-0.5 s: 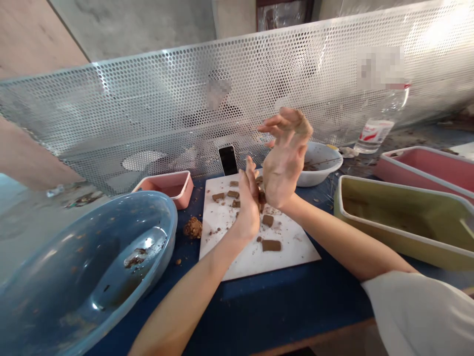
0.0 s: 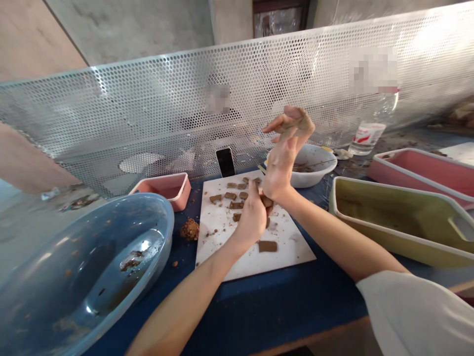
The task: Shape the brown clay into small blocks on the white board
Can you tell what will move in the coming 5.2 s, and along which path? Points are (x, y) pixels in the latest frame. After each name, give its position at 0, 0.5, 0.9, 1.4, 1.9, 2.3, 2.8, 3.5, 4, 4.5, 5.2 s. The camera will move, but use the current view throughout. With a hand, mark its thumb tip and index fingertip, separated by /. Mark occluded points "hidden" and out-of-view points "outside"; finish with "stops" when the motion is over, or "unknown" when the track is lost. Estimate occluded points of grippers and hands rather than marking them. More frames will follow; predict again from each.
small brown clay lump: (266, 201) (260, 215) (250, 233) (254, 238) (254, 239) (254, 242) (247, 240) (240, 231) (242, 230) (262, 233) (262, 231)
left hand: (255, 178)/(263, 206) (269, 214)/(257, 229) (252, 229)/(245, 239) (260, 236)/(250, 245) (258, 234)/(250, 246) (259, 236)/(251, 247) (252, 228)/(242, 243) (241, 218)/(238, 234) (242, 234)/(248, 229) (261, 236)/(260, 232) (257, 233)/(256, 234)
right hand: (285, 142)/(265, 106) (260, 204)/(253, 202) (251, 245)/(258, 230) (255, 238)/(261, 240) (257, 238)/(261, 239) (258, 238)/(260, 239) (271, 221)/(271, 226) (261, 228)/(259, 220) (259, 232)/(254, 217) (260, 240)/(257, 234) (259, 235)/(255, 230)

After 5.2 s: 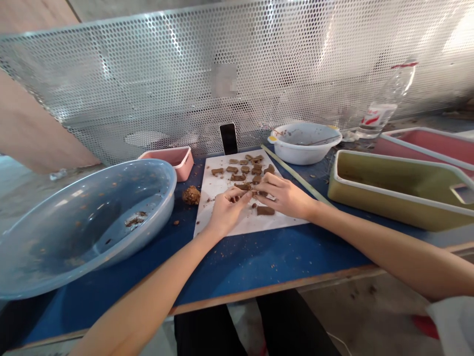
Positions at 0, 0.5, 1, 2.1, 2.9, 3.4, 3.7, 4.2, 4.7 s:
left hand: (254, 193)/(253, 198) (233, 183)/(233, 192) (231, 182)/(231, 191) (234, 183)/(234, 192) (237, 185)/(234, 195) stops
right hand: (257, 197)/(252, 194) (258, 191)/(265, 203) (256, 199)/(256, 199) (257, 197)/(257, 202) (260, 193)/(254, 190) (256, 196)/(253, 190) (257, 193)/(252, 190) (255, 196)/(259, 194) (255, 199)/(262, 201)

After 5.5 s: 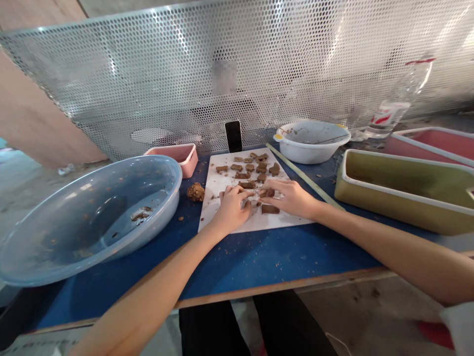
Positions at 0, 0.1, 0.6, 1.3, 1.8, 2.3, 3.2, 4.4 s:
left hand: (249, 201)/(256, 197) (250, 197)/(257, 195) (265, 198)/(261, 204) (261, 194)/(256, 195) (251, 185)/(248, 201) (255, 187)/(251, 199) (260, 191)/(256, 201) (245, 186)/(250, 193)
right hand: (260, 199)/(261, 196) (259, 200)/(261, 196) (262, 203)/(262, 198) (262, 197)/(257, 194) (266, 192)/(259, 189) (266, 193)/(259, 187) stops

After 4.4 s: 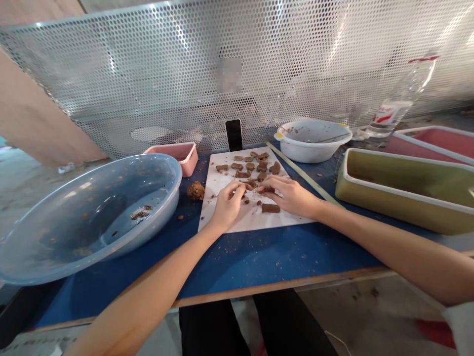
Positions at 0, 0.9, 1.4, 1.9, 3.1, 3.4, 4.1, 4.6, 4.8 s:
left hand: (245, 186)/(251, 192) (250, 190)/(253, 198) (256, 200)/(261, 200) (253, 199)/(258, 200) (266, 215)/(274, 210) (269, 218)/(275, 216) (268, 217)/(273, 217) (262, 205)/(266, 205) (260, 204)/(265, 204)
right hand: (263, 193)/(258, 193) (281, 202)/(271, 197) (274, 202)/(268, 200) (273, 203)/(265, 200) (294, 205)/(276, 206) (295, 208)/(277, 211) (294, 210)/(275, 211) (295, 211)/(277, 215) (295, 213)/(280, 218)

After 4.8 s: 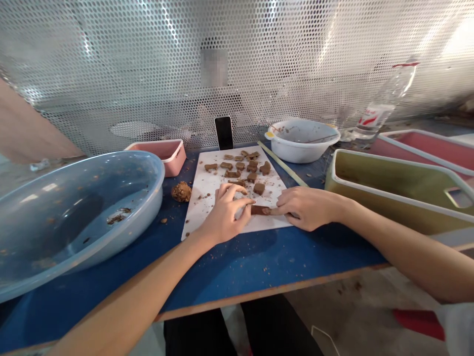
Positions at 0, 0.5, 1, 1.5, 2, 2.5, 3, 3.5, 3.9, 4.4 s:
right hand: (285, 214)/(269, 220) (282, 214)/(261, 215) (278, 218)/(260, 218) (275, 220)/(261, 218) (273, 219)/(254, 214) (274, 202)/(257, 194) (272, 203)/(267, 207) (269, 205)/(263, 204) (270, 202)/(265, 201) (269, 198)/(276, 208)

